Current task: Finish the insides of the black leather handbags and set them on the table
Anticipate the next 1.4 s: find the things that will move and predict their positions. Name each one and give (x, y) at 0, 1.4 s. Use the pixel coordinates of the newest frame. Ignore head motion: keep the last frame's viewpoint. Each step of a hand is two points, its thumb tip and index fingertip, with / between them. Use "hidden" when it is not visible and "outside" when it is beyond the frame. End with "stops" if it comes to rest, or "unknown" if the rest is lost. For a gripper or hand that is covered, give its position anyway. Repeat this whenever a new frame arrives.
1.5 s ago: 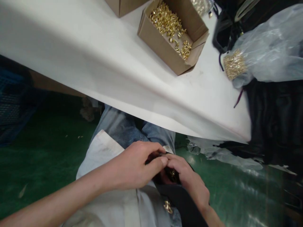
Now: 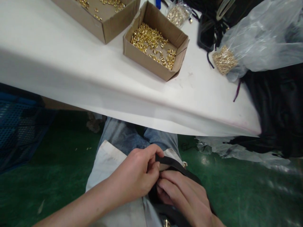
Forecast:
black leather handbag with gold clasp: (178, 192) (176, 185)
left hand: (157, 164)/(164, 162) (147, 180)/(151, 177)
right hand: (167, 188)/(157, 186) (165, 203)/(152, 194)

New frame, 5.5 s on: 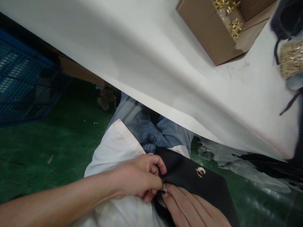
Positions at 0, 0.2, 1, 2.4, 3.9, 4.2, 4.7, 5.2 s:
black leather handbag with gold clasp: (193, 189) (193, 189) (191, 190) (202, 196) (192, 194) (196, 195) (194, 194) (190, 197)
left hand: (159, 190)/(166, 176) (160, 189)/(165, 176) (165, 176)/(187, 162) (183, 181)/(192, 171) (170, 173)/(178, 169) (176, 172)/(184, 164) (173, 164)/(179, 163) (164, 165)/(174, 164)

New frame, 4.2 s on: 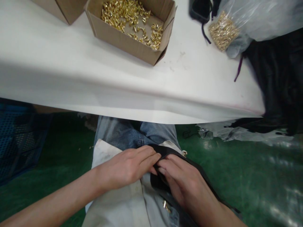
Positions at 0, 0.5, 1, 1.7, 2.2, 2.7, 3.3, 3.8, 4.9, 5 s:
black leather handbag with gold clasp: (178, 185) (177, 184) (176, 189) (176, 187) (179, 183) (181, 183) (182, 182) (182, 184) (184, 182) (185, 183)
left hand: (157, 170)/(163, 159) (154, 164)/(160, 160) (150, 167)/(158, 162) (150, 165)/(156, 167) (152, 167)/(157, 168) (150, 168)/(157, 172) (151, 168)/(155, 174) (149, 169)/(154, 177) (150, 169)/(157, 175) (149, 170)/(157, 176)
right hand: (166, 168)/(160, 177) (164, 164)/(158, 167) (162, 164)/(155, 160) (176, 174)/(165, 170) (164, 167)/(157, 171) (162, 176)/(156, 173) (167, 170)/(163, 176) (164, 176)/(163, 183) (167, 178)/(157, 179) (169, 181)/(157, 182)

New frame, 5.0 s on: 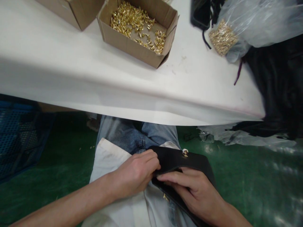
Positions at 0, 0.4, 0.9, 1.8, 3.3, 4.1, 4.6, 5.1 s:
black leather handbag with gold clasp: (185, 182) (185, 182) (183, 182) (185, 183) (185, 185) (188, 187) (182, 186) (183, 188)
left hand: (150, 169)/(158, 174) (153, 166)/(158, 172) (155, 170)/(157, 175) (150, 172)/(155, 177) (150, 173)/(157, 175) (162, 179)/(175, 163) (147, 177)/(158, 166) (149, 186)/(152, 173)
right hand: (169, 179)/(158, 180) (172, 172)/(168, 176) (166, 165)/(163, 173) (169, 187)/(165, 180) (162, 181)/(157, 181) (162, 179)/(162, 180) (160, 177)/(157, 181) (159, 181)/(151, 180)

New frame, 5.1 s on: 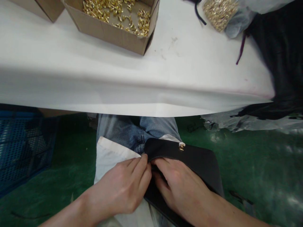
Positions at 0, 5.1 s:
left hand: (146, 180)/(150, 167) (142, 190)/(151, 182)

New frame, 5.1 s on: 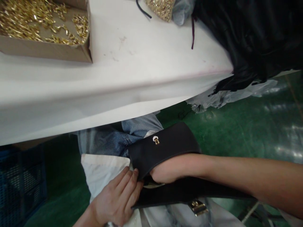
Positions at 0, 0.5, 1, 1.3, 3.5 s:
black leather handbag with gold clasp: (170, 167) (171, 168) (171, 169) (171, 175) (149, 164)
left hand: (132, 194)/(141, 182) (134, 192)/(142, 181) (131, 185)/(139, 175) (132, 176)/(142, 170) (139, 165)/(145, 152)

